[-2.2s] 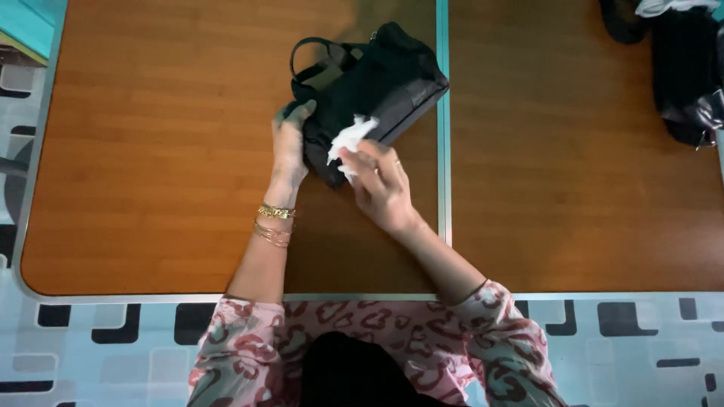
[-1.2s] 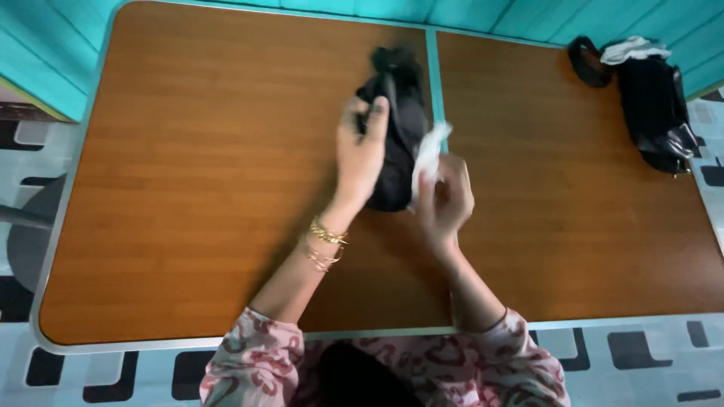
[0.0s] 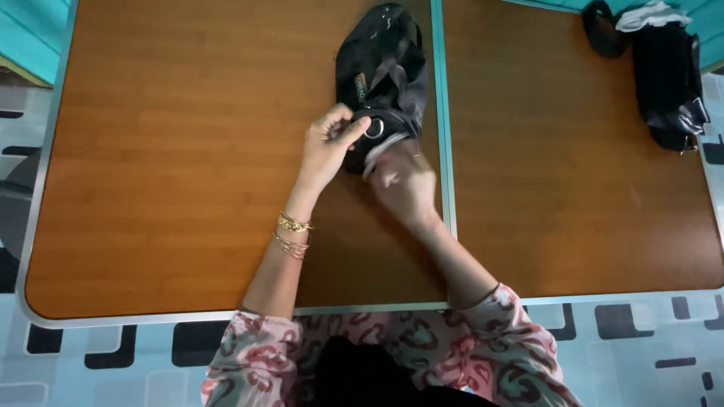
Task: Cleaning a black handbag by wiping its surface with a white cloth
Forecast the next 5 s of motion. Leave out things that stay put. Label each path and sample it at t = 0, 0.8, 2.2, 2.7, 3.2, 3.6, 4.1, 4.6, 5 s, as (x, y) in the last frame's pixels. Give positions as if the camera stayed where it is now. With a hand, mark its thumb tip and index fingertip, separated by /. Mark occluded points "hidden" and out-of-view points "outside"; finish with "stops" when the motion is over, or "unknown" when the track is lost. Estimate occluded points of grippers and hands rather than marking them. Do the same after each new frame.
black handbag with two handles: (381, 86) (368, 86) (358, 130) (357, 130) (362, 140) (364, 144) (363, 144) (365, 151) (363, 151)
white wiping cloth: (385, 148) (411, 125) (401, 108) (445, 110) (435, 107) stops
left hand: (366, 122)/(357, 122) (318, 106)/(327, 113) (324, 102)/(310, 107) (329, 99)/(309, 105) (328, 110)/(317, 110) (332, 112)/(318, 112) (330, 114)/(319, 112) stops
right hand: (384, 163)/(382, 162) (413, 139)/(422, 124) (411, 146)/(389, 138) (458, 136)/(455, 109) (435, 134)/(438, 105) (445, 126)/(440, 109) (427, 116)/(411, 115) (417, 147)/(416, 136) (420, 149)/(421, 134)

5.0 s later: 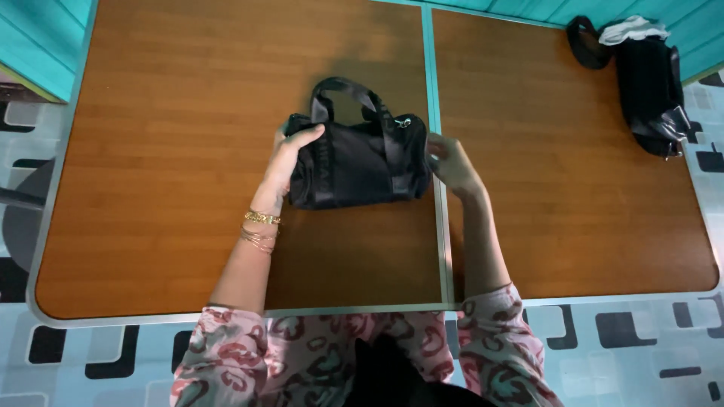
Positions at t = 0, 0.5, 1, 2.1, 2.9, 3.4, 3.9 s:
black handbag with two handles: (359, 161) (358, 160) (359, 162) (364, 144) (382, 126) (372, 137) (374, 138)
white wiping cloth: (427, 119) (428, 113) (430, 130) (436, 125) (399, 134) (400, 130) (419, 121)
left hand: (324, 130)/(317, 122) (323, 129)/(317, 121) (329, 130)/(321, 121) (285, 111)/(254, 103) (369, 159)/(326, 116) (322, 127)/(324, 135) (325, 126)/(328, 132)
right hand: (414, 158)/(414, 144) (424, 135)/(427, 128) (410, 156)/(409, 145) (425, 138)/(433, 124) (400, 148)/(406, 141) (401, 150)/(401, 128) (432, 133)/(424, 123)

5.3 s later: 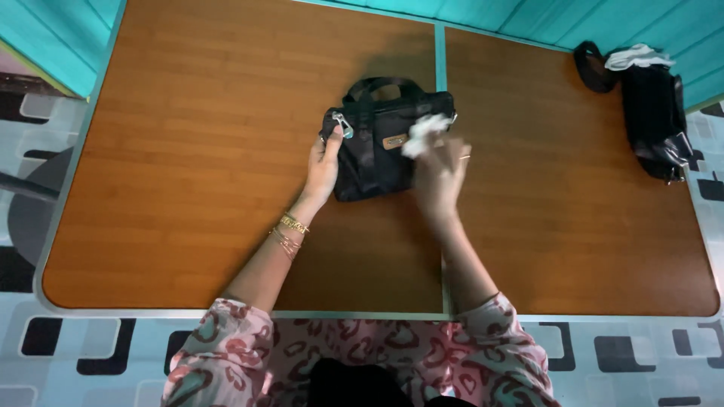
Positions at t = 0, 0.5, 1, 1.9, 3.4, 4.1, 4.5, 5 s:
black handbag with two handles: (385, 145) (387, 142) (390, 134) (385, 143) (389, 145) (389, 144) (388, 146) (404, 142)
white wiping cloth: (424, 133) (429, 136) (380, 158) (419, 132) (446, 126) (440, 138) (428, 147) (351, 123)
right hand: (429, 146)/(435, 150) (436, 152)/(447, 140) (385, 169)/(387, 169) (421, 151)/(419, 144) (445, 152)/(444, 130) (447, 150)/(440, 146) (438, 162)/(428, 153) (344, 139)/(352, 130)

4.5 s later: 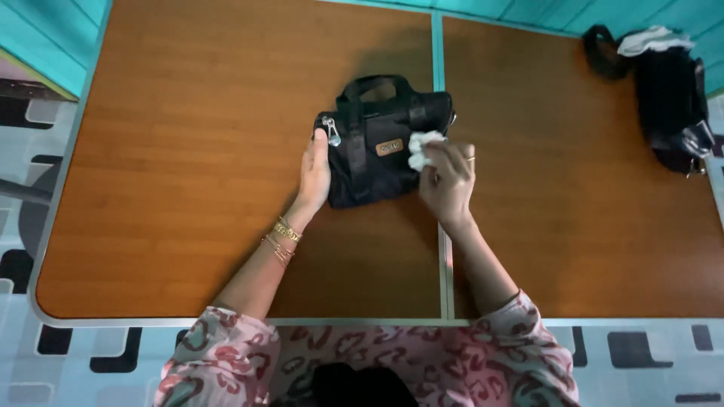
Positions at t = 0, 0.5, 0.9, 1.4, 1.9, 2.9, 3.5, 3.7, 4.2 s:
black handbag with two handles: (382, 147) (396, 143) (402, 143) (386, 153) (377, 154) (388, 151) (377, 135) stops
white wiping cloth: (423, 147) (340, 126) (350, 131) (361, 140) (373, 149) (417, 138) (371, 165) (404, 141) (404, 151)
left hand: (324, 129)/(335, 126) (320, 134)/(333, 121) (329, 146)/(334, 130) (335, 151)/(332, 131) (318, 143)/(337, 133) (348, 145)/(328, 133) (322, 120)/(326, 125) stops
right hand: (434, 162)/(423, 153) (333, 142)/(341, 132) (347, 146)/(355, 141) (361, 138)/(362, 131) (365, 149)/(373, 130) (437, 159)/(448, 157) (397, 176)/(386, 164) (414, 157)/(405, 149) (419, 169)/(404, 158)

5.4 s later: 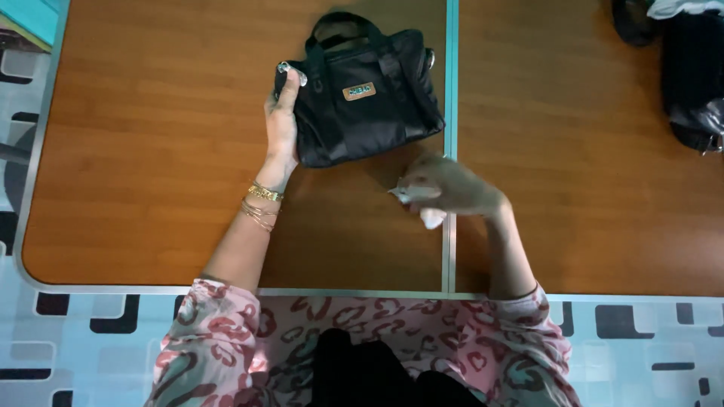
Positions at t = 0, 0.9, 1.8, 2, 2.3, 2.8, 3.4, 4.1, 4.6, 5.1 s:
black handbag with two handles: (362, 97) (367, 101) (381, 111) (381, 111) (381, 109) (382, 137) (417, 119) (380, 105) (344, 94) (347, 92)
white wiping cloth: (421, 203) (493, 105) (379, 123) (421, 113) (398, 115) (444, 119) (506, 123) (453, 96) (377, 135) (412, 112)
left hand: (293, 73)/(302, 84) (302, 76)/(307, 76) (318, 83)/(326, 83) (320, 82)/(327, 88) (321, 83)/(324, 81) (333, 88)/(334, 92) (357, 102)/(328, 70) (351, 110)/(350, 115) (316, 98)/(318, 111) (315, 95)/(314, 116)
right hand: (412, 210)/(401, 188) (482, 112)/(516, 103) (391, 155)/(363, 139) (439, 143)/(415, 123) (415, 149)/(394, 145) (438, 145)/(439, 111) (495, 119)/(502, 111) (457, 81)/(455, 68) (394, 138)/(376, 142) (422, 117)/(402, 117)

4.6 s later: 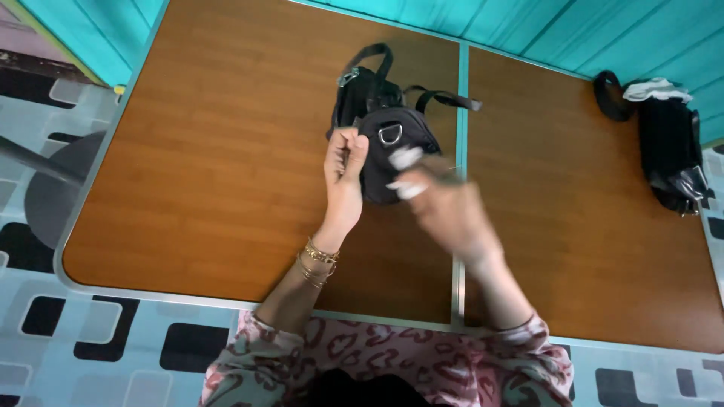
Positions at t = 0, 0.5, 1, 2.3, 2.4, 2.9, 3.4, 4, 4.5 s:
black handbag with two handles: (382, 136) (386, 134) (380, 138) (373, 152) (375, 148) (368, 138) (372, 138) (383, 153) (371, 138)
white wiping cloth: (406, 171) (437, 155) (429, 130) (414, 147) (430, 134) (418, 123) (445, 122) (449, 141) (443, 137)
left hand: (360, 136)/(358, 147) (360, 134)/(356, 151) (340, 137)/(344, 145) (357, 141)/(335, 136) (349, 134)/(334, 133) (336, 127)/(327, 136) (342, 126)/(334, 134) (352, 132)/(343, 135) (335, 116)/(335, 123)
right hand: (420, 174)/(405, 177) (444, 160)/(429, 158) (426, 151)/(425, 143) (410, 155)/(412, 128) (430, 138)/(437, 117) (424, 144)/(416, 136) (445, 132)/(445, 123) (438, 145)/(439, 149) (436, 135)/(433, 134)

